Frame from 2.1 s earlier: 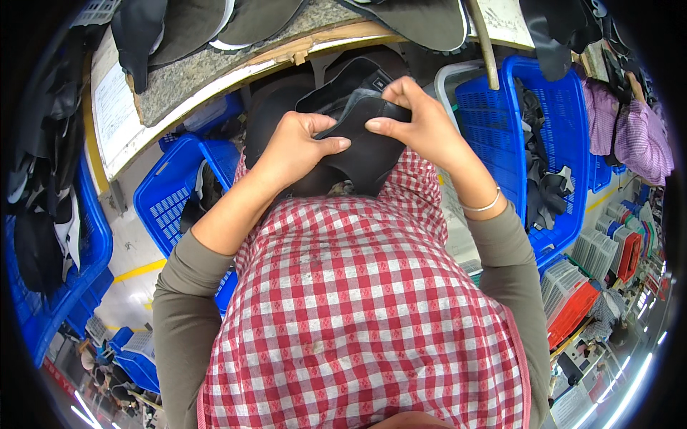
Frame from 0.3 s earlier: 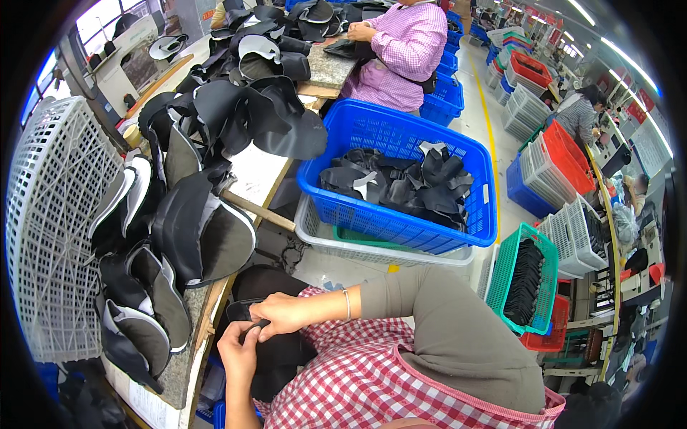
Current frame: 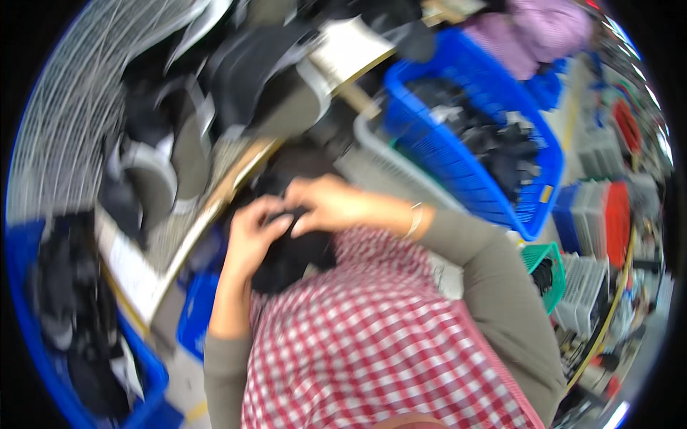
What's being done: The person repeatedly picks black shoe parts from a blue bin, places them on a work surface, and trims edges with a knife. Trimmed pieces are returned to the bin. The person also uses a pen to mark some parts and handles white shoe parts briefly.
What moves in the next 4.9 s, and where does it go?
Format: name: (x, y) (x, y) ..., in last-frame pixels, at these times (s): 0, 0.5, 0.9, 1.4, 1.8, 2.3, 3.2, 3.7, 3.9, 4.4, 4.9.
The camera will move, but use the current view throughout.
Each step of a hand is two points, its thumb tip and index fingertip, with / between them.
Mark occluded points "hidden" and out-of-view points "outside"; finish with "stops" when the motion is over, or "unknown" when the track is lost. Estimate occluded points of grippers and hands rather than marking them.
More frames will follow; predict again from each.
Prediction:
black leather shoe upper: (290, 245) (253, 246) (249, 250) (250, 246) (233, 270) (212, 270) (63, 326) (426, 424) (423, 396) (134, 308) (67, 292)
left hand: (286, 224)/(284, 212) (291, 216)/(291, 211) (282, 199)/(286, 208) (281, 207)/(276, 206) (273, 246)/(265, 239) (229, 243)/(222, 235) (235, 275)/(230, 263) (252, 245)/(237, 238) (244, 249)/(233, 238) (176, 259)/(161, 250) (172, 285)/(152, 273)
right hand: (296, 233)/(291, 205) (299, 230)/(299, 202) (296, 232)/(297, 205) (294, 221)/(297, 203) (286, 222)/(288, 202) (260, 191)/(264, 174) (267, 246)/(264, 244) (281, 236)/(280, 216) (285, 228)/(287, 208) (238, 213)/(238, 193) (204, 281)/(171, 276)

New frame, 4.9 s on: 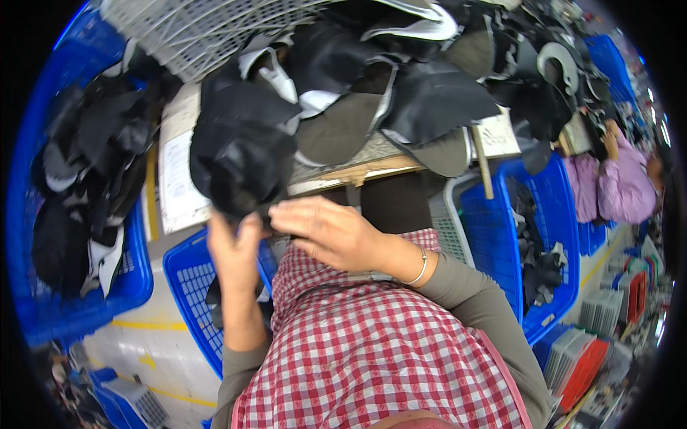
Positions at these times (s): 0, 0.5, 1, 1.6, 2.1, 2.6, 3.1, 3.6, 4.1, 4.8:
black leather shoe upper: (245, 161) (194, 72) stops
black shoe upper with olive and white lining: (435, 109) (435, 109) (449, 81) (375, 123) (402, 143) (438, 143) (409, 147) (403, 185) (405, 187) (400, 173)
left hand: (245, 221)/(226, 195) (93, 207)/(84, 198) (196, 136)/(188, 110) (365, 153)/(367, 111) (368, 198)/(401, 179) (401, 197)/(424, 188) (369, 188)/(393, 184) (368, 231)/(384, 212) (375, 233)/(386, 215) (368, 213)/(390, 202)
right hand: (302, 243)/(283, 220) (432, 153)/(436, 139) (410, 128)/(413, 127) (383, 183)/(379, 156) (436, 198)/(414, 196) (488, 186)/(477, 178) (428, 198)/(431, 166) (429, 220)/(427, 213) (436, 226)/(438, 221) (426, 220)/(427, 211)

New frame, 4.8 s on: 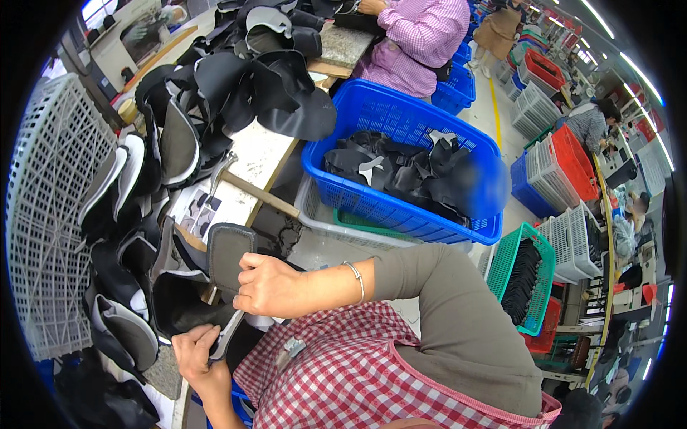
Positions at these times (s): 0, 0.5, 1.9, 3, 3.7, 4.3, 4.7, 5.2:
black shoe upper with olive and white lining: (206, 300) (197, 284) (193, 275) (200, 250) (198, 256) (204, 249) stops
left hand: (216, 348)/(214, 332) (186, 315)/(178, 308) (226, 328)/(226, 308) (223, 296)/(220, 289) (225, 295)/(213, 293) (237, 286)/(222, 282) (240, 288)/(232, 276) (222, 270)/(231, 261)
right hand: (255, 306)/(248, 302) (228, 298)/(219, 287) (214, 287)/(212, 293) (224, 260)/(221, 266) (225, 269)/(222, 277) (233, 260)/(228, 266) (230, 260)/(226, 267) (236, 264)/(233, 270)

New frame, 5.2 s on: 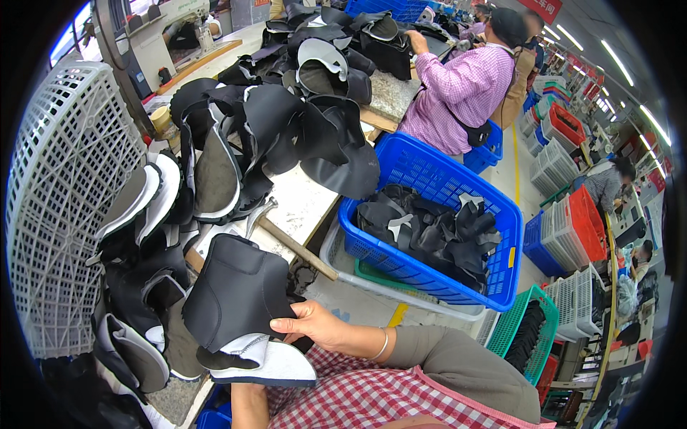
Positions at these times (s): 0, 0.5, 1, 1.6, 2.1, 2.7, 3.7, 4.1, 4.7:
black shoe upper with olive and white lining: (238, 302) (239, 315) (246, 322) (246, 316) (248, 314) (248, 294) (236, 293) (254, 329) (285, 401)
left hand: (255, 323)/(263, 312) (261, 334)/(261, 321) (272, 356)/(265, 342) (272, 352)/(264, 338) (270, 345)/(263, 333) (257, 323)/(249, 310) (236, 329)/(245, 312) (209, 370)/(215, 364) (251, 401)/(264, 399)
right hand: (273, 322)/(266, 324) (273, 337)/(267, 336) (282, 333)/(276, 337) (284, 330)/(276, 333) (285, 327)/(277, 331) (282, 286)/(269, 288) (263, 307)/(262, 307) (285, 335)/(288, 329) (313, 403)/(314, 397)

